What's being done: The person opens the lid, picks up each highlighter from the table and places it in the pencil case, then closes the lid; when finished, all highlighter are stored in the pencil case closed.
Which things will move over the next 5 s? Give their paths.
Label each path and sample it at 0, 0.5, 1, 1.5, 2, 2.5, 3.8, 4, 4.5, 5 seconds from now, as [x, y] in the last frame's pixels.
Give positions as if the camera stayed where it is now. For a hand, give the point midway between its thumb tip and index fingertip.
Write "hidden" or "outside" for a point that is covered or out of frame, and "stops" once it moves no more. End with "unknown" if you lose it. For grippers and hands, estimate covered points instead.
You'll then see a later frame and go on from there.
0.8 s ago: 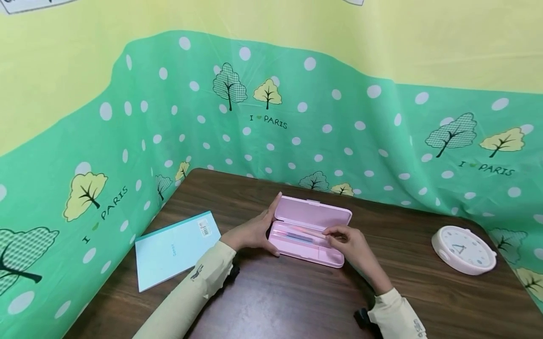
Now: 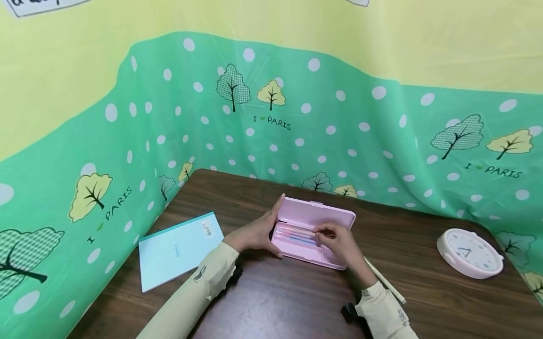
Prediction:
yellow highlighter: [385, 281] [385, 281] [385, 281] [385, 281] [385, 281] [385, 281] [383, 279] [384, 279] [384, 275] [377, 267]
right hand: [324, 236] [322, 232] [325, 231] [342, 235] [374, 248] [402, 268] [409, 294] [408, 294] [410, 290] [403, 279]

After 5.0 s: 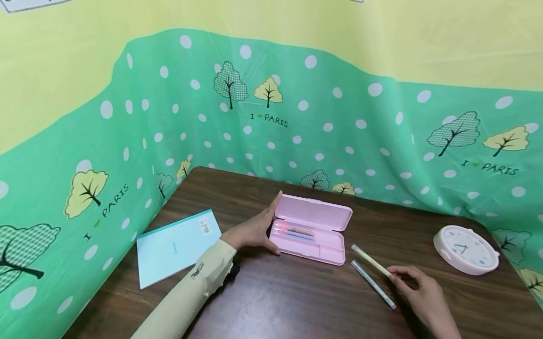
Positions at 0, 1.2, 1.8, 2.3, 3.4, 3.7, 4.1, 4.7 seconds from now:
yellow highlighter: [373, 263] [312, 234] [296, 232] stops
right hand: [399, 275] [336, 240] [318, 236] [319, 238] [350, 244] [369, 257] [393, 286] [396, 298]

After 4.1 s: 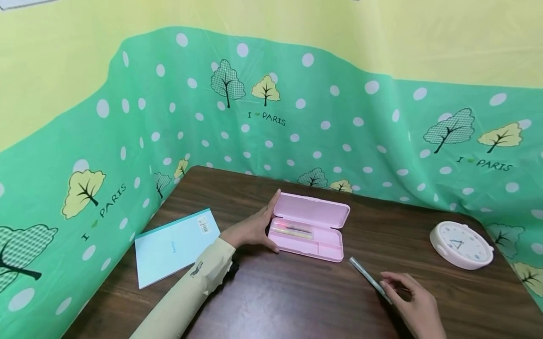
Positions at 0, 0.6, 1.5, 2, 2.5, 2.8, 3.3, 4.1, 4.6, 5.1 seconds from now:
pale blue-green highlighter: [371, 280] [371, 279] [373, 272] [367, 254] [346, 238] [332, 232] [307, 225] [295, 225] stops
right hand: [391, 281] [394, 293] [397, 290] [390, 266] [364, 242] [351, 237] [330, 231] [316, 229] [314, 230] [325, 225]

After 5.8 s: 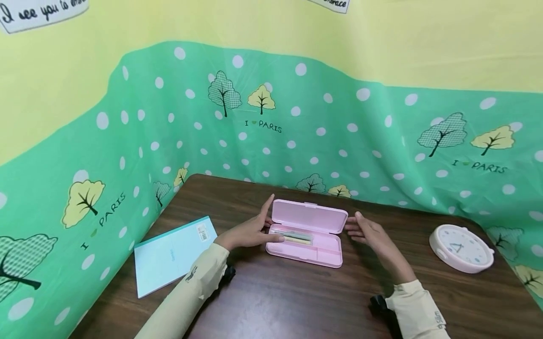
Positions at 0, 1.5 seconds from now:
left hand: [286, 216] [289, 239]
right hand: [361, 217] [345, 248]

